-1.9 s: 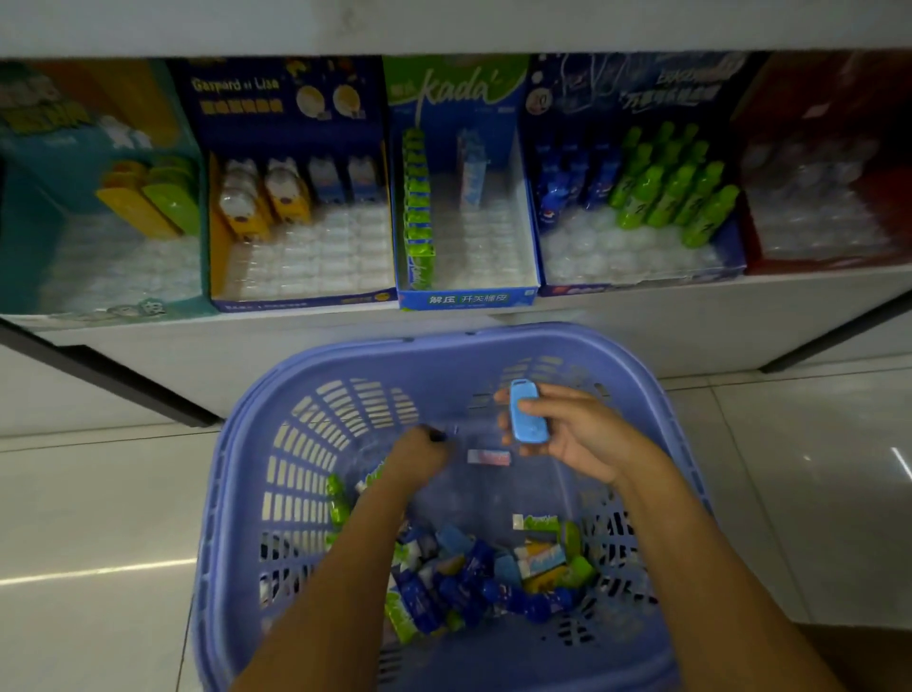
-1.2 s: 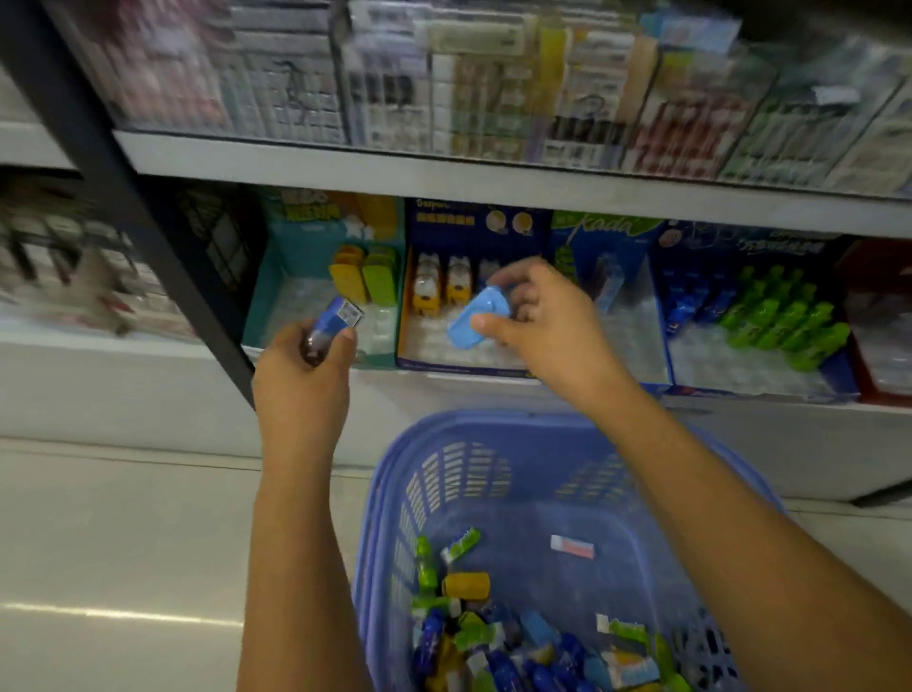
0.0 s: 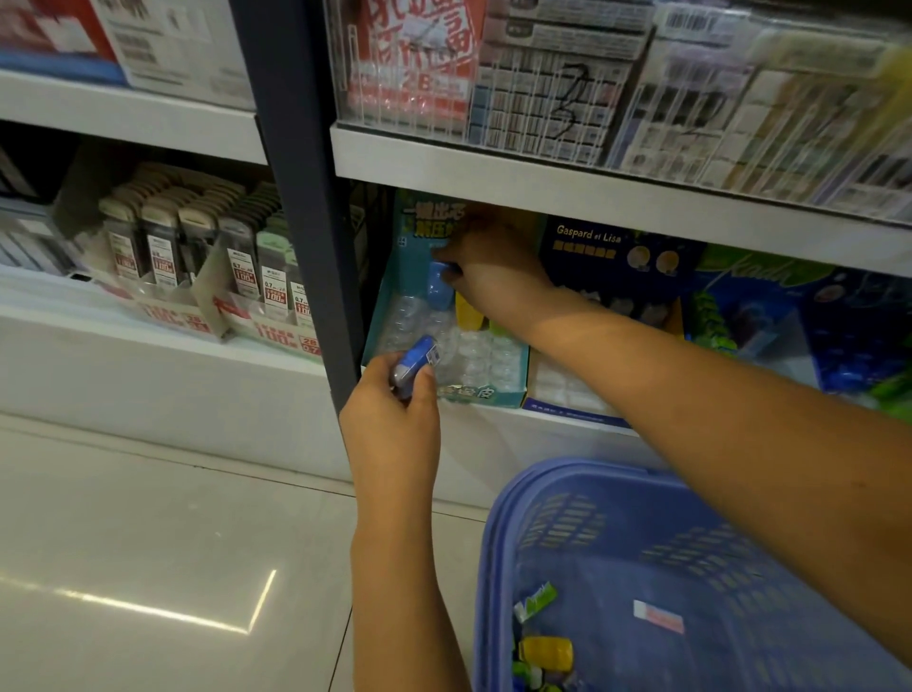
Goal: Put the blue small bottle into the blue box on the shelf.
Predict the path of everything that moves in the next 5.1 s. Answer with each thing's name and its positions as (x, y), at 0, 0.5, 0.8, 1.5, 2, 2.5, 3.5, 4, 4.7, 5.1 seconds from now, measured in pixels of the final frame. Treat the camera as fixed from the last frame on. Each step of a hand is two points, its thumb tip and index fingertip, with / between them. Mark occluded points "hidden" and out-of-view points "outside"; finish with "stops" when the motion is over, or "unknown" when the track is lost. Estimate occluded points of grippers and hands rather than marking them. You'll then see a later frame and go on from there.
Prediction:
small blue carton-shaped eraser: (413, 364) (411, 362) (442, 371) (640, 321) (618, 327) stops
small blue bottle: hidden hidden hidden hidden hidden hidden (813, 561) (911, 467) (868, 382) (871, 384)
small blue bottle: hidden hidden hidden hidden hidden hidden (659, 523) (704, 418) (720, 433) (717, 447)
left hand: (420, 362)/(409, 347) (421, 361)/(407, 350) (440, 367)/(443, 372) (652, 441)/(622, 386) (643, 439)/(620, 381) (661, 683)/(644, 656) (823, 559)/(782, 565) (898, 452)/(895, 455) (829, 428)/(883, 451) (825, 445)/(873, 464)
right hand: (449, 253)/(442, 248) (435, 256)/(452, 234) (500, 325)/(466, 272) (654, 309)/(643, 283) (632, 310)/(626, 297) outside/(717, 659) (794, 598)/(831, 565) (890, 482)/(896, 420) (870, 386)/(857, 341) (873, 380)/(863, 352)

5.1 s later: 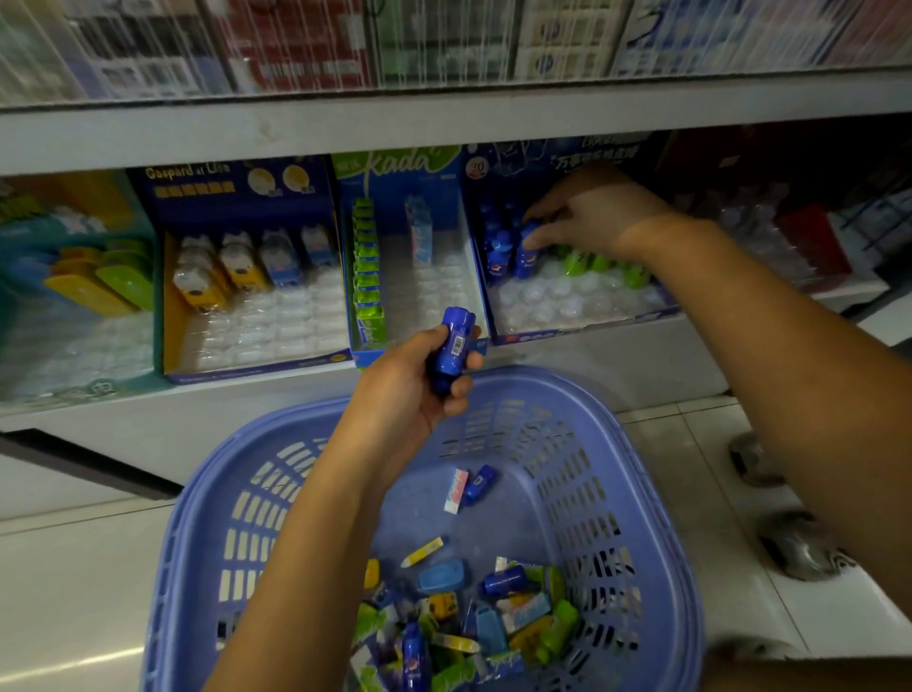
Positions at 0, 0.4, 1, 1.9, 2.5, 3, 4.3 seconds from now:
small blue bottle: (452, 347) (463, 345) (490, 319) (552, 244) (556, 252) stops
small blue bottle: (504, 581) (504, 581) (504, 581) (504, 581) (504, 581) (504, 581) (380, 508)
left hand: (445, 331)/(482, 335) (461, 332)/(482, 332) (491, 340)/(484, 301) (559, 375)/(553, 298) (537, 391)/(533, 355) (407, 609)/(414, 580) (412, 504)/(421, 501)
right hand: (522, 246)/(523, 218) (515, 245)/(526, 235) (497, 367)/(490, 315) (544, 229)/(558, 215) (538, 253)/(554, 222) (502, 498)/(483, 468) (476, 493)/(459, 467)

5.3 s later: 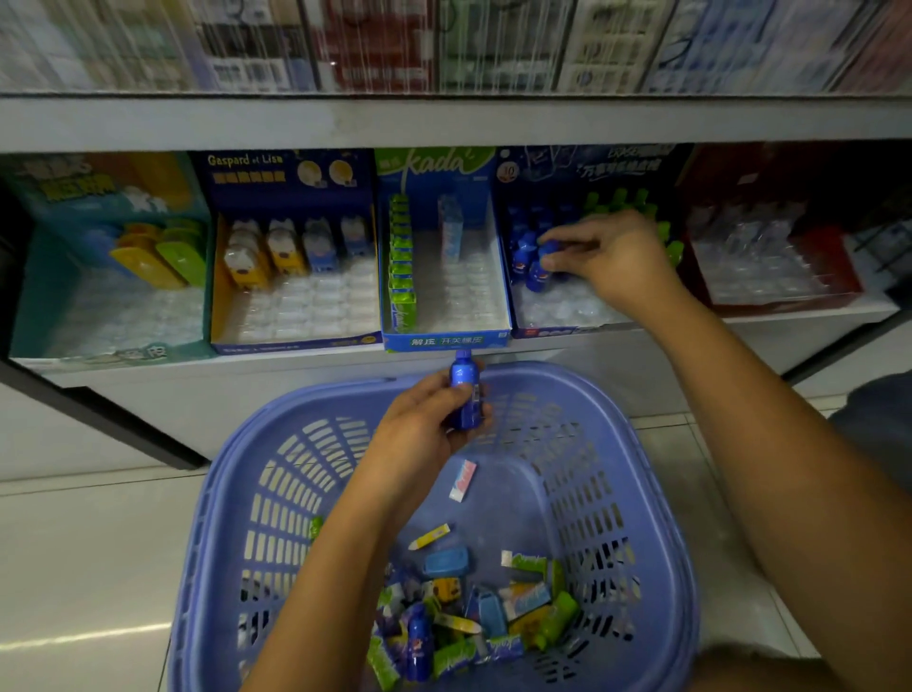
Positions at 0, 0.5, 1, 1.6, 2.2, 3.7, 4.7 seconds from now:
small blue bottle: (465, 391) (468, 379) (470, 365) (564, 266) (556, 275) stops
small green bottle: (556, 619) (556, 619) (556, 619) (556, 619) (556, 619) (488, 501) (556, 344)
green Kada eraser: (382, 662) (382, 662) (382, 662) (382, 662) (382, 662) hidden (510, 368)
left hand: (466, 386)/(488, 371) (470, 387)/(487, 370) (489, 385)/(464, 351) (527, 345)/(501, 293) (509, 354)/(502, 300) (382, 625)/(368, 628) (557, 376)/(531, 400)
right hand: (546, 261)/(545, 233) (522, 277)/(519, 248) (472, 348)/(480, 337) (573, 252)/(577, 224) (554, 272)/(556, 247) (497, 501)/(473, 481) (573, 331)/(559, 307)

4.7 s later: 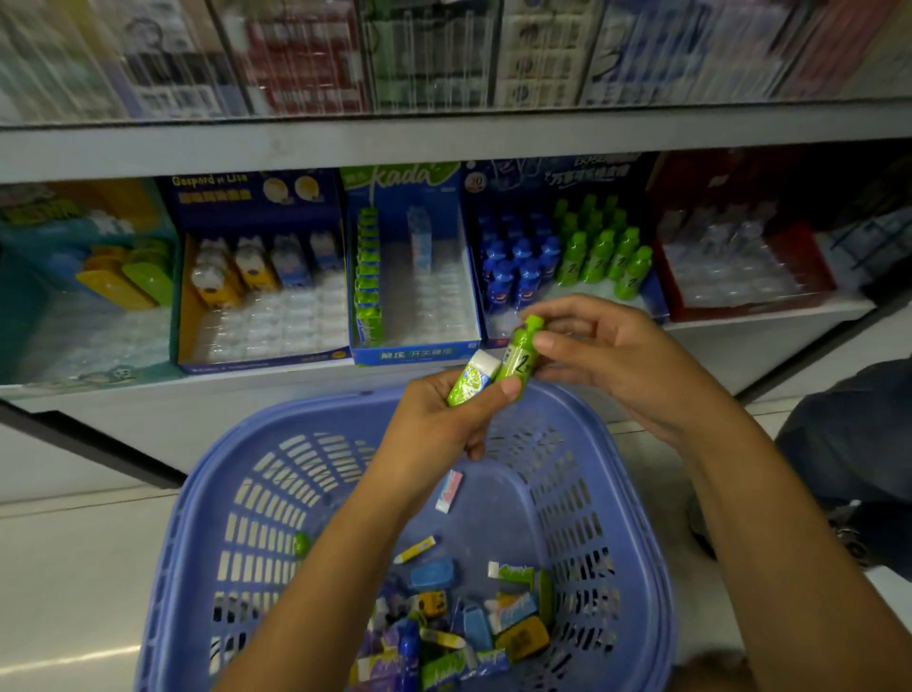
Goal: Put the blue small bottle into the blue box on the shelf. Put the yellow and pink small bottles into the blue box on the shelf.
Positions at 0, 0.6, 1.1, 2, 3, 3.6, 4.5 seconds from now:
small green bottle: (519, 355) (608, 265) stops
green Kada eraser: (472, 381) (487, 369) (483, 373) (424, 222) (396, 229) stops
yellow oblong eraser case: (348, 569) (348, 569) (348, 569) (348, 569) (348, 569) (356, 537) (369, 488)
left hand: (517, 388)/(494, 413) (480, 346)/(523, 359) (477, 351)/(523, 359) (403, 337)/(381, 268) (406, 354)/(378, 274) (367, 536)/(369, 536) (378, 489)/(366, 512)
right hand: (534, 342)/(520, 318) (613, 266)/(616, 243) (609, 275)/(615, 243) (428, 207)/(422, 195) (404, 196)/(409, 172) (445, 472)/(439, 454) (439, 489)/(452, 495)

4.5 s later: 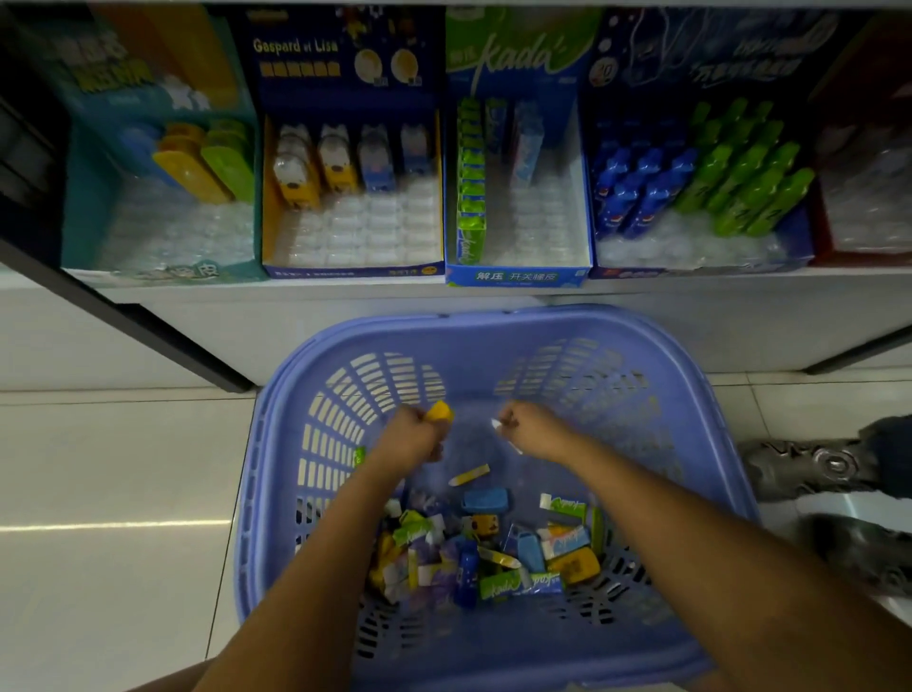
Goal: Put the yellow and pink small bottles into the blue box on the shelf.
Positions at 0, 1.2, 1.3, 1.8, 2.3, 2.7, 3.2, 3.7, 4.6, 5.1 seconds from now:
pink and pale blue eraser: (506, 434) (530, 172) (525, 171) stops
yellow oblong eraser case: (437, 414) (434, 291) (427, 285) (313, 236) (172, 176) (181, 183) (191, 188) stops
light blue oblong eraser case: (484, 501) (484, 501) (484, 501) (484, 501) (484, 501) (484, 501) (484, 501) (484, 501) (474, 174) (124, 152)
green Kada eraser: (404, 450) (404, 450) (404, 450) (404, 450) (404, 450) (404, 450) (404, 450) (409, 440) (368, 258) (108, 275)
left hand: (445, 415)/(435, 437) (444, 299)/(447, 276) (438, 296)/(436, 267) (338, 256)/(327, 215) (201, 291)/(179, 251) (200, 285)/(177, 243) (350, 365)/(353, 388) (396, 445)/(389, 437) (359, 278)/(378, 289) (91, 288)/(103, 275)
right hand: (499, 422)/(510, 429) (536, 157)/(541, 141) (539, 155)/(541, 145) (348, 222)/(337, 200) (179, 157)/(189, 153) (203, 152)/(207, 161) (397, 378)/(408, 377) (487, 517)/(483, 486) (497, 174)/(507, 129) (123, 118)/(112, 94)

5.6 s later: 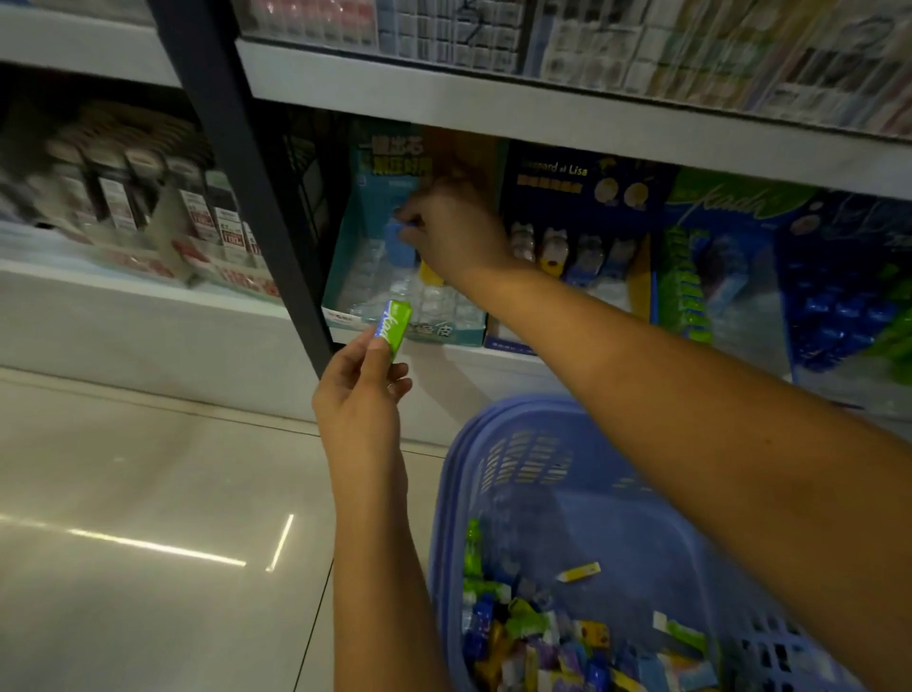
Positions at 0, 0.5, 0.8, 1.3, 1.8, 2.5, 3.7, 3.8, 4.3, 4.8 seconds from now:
green Kada eraser: (392, 327) (392, 324) (383, 322) (389, 321) (513, 317) (706, 242) (672, 260) stops
pale blue and orange eraser: (696, 679) (696, 679) (696, 679) (696, 679) (696, 679) (696, 679) (696, 679) (696, 679) (694, 666) (715, 529)
green Kada eraser: (680, 631) (680, 631) (680, 631) (680, 631) (680, 631) (680, 631) (680, 631) (680, 631) (692, 647) (734, 540)
left hand: (374, 338)/(380, 326) (373, 334)/(375, 323) (361, 333)/(364, 322) (372, 335)/(374, 323) (513, 342)/(512, 315) (733, 374)/(715, 289) (559, 655)/(548, 607) (554, 655)/(544, 605) (570, 584)/(562, 567) (734, 541)/(750, 510)
right hand: (401, 217)/(406, 217) (434, 250)/(411, 215) (446, 253)/(440, 237) (432, 242)/(424, 221) (560, 282)/(543, 317) (756, 229)/(748, 243) (699, 626)/(710, 631) (696, 668)/(680, 617) (704, 681)/(726, 643) (690, 506)/(700, 535)

